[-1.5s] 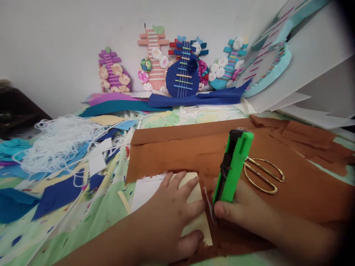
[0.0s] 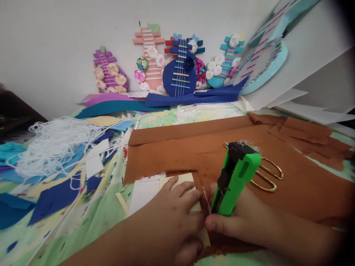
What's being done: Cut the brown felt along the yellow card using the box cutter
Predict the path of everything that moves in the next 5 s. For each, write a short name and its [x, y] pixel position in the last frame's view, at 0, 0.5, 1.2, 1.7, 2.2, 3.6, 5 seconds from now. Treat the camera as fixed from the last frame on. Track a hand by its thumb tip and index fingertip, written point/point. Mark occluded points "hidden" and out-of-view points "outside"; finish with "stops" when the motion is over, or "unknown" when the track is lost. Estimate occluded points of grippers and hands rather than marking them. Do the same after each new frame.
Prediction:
green box cutter: [235, 180] [234, 173] [233, 183] [230, 177] [246, 193] [250, 180] [244, 188]
left hand: [203, 242]/[203, 227] [202, 243]/[203, 224] [202, 242]/[203, 229] [202, 244]/[204, 228] [201, 242]/[204, 223] [200, 247]/[210, 228] [200, 256]/[203, 247]
right hand: [205, 226]/[202, 214] [209, 229]/[202, 211] [204, 223]/[202, 215] [205, 222]/[202, 214] [206, 230]/[202, 220] [229, 234]/[228, 211] [209, 245]/[216, 227]

